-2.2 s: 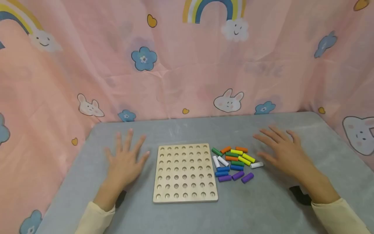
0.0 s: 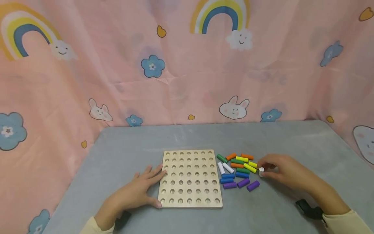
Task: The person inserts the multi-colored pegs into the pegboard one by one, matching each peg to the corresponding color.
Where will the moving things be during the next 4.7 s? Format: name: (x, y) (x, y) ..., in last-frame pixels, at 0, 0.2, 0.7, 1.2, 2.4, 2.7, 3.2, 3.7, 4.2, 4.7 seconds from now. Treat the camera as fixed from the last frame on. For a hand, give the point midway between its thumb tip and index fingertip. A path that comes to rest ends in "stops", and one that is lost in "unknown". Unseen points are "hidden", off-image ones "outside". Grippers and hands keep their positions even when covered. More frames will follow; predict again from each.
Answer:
white peg: (262, 172) (261, 171) (243, 160) (204, 156) (166, 151) stops
right hand: (263, 172) (263, 172) (243, 161) (206, 156) (171, 150) (174, 150) (218, 166) (229, 167) (229, 168) (229, 164)

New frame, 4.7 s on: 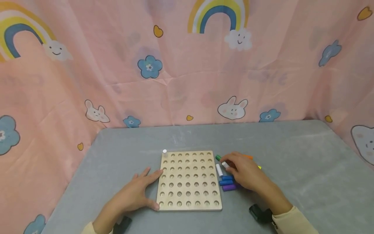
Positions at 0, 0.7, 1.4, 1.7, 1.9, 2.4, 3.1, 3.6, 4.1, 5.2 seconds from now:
white peg: (226, 166) (224, 167) (206, 155) (189, 152) (182, 152) (174, 151) stops
right hand: (228, 165) (227, 166) (209, 155) (192, 152) (186, 152) (178, 150) (176, 152) (195, 160) (221, 169) (229, 167)

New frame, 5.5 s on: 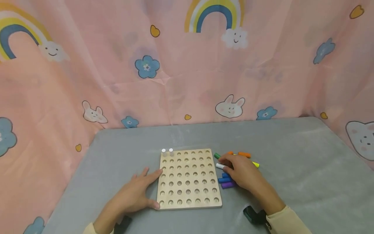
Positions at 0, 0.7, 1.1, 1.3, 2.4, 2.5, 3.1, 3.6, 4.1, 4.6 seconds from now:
white peg: (221, 166) (221, 165) (221, 161) (222, 162) (186, 152) (183, 151) (178, 150) stops
right hand: (227, 165) (225, 163) (225, 160) (225, 161) (190, 152) (188, 151) (182, 149) (184, 149) (227, 161) (241, 178)

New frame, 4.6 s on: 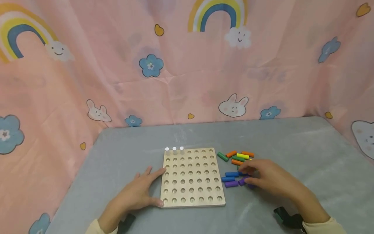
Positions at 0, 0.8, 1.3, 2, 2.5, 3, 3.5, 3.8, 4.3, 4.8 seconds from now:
purple peg: hidden (253, 183) (244, 177) (209, 161) (193, 160) (177, 155) (169, 154) (167, 155) stops
right hand: (245, 177) (254, 187) (244, 175) (212, 163) (196, 161) (181, 156) (172, 156) (171, 157) (182, 158) (228, 180)

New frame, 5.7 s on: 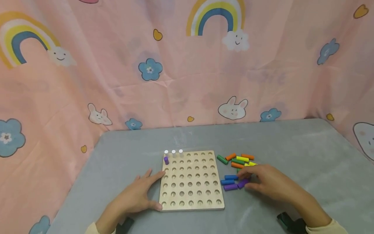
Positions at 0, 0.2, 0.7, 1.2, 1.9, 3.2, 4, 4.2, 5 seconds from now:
purple peg: (243, 183) (244, 185) (244, 187) (242, 183) (242, 183) (174, 157) (174, 160) stops
right hand: (245, 184) (244, 186) (243, 189) (242, 183) (242, 184) (178, 157) (189, 161) (207, 171) (230, 190)

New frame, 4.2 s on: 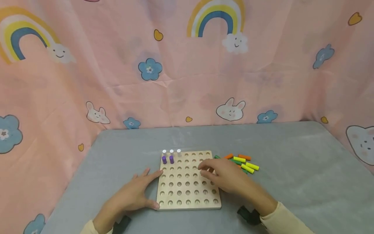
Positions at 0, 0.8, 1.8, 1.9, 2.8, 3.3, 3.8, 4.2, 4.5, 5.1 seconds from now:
purple peg: hidden (227, 188) (226, 189) (226, 189) (224, 185) (212, 175) (187, 164) (180, 158) stops
right hand: (204, 171) (226, 190) (226, 190) (226, 190) (226, 186) (214, 177) (190, 165) (184, 159) stops

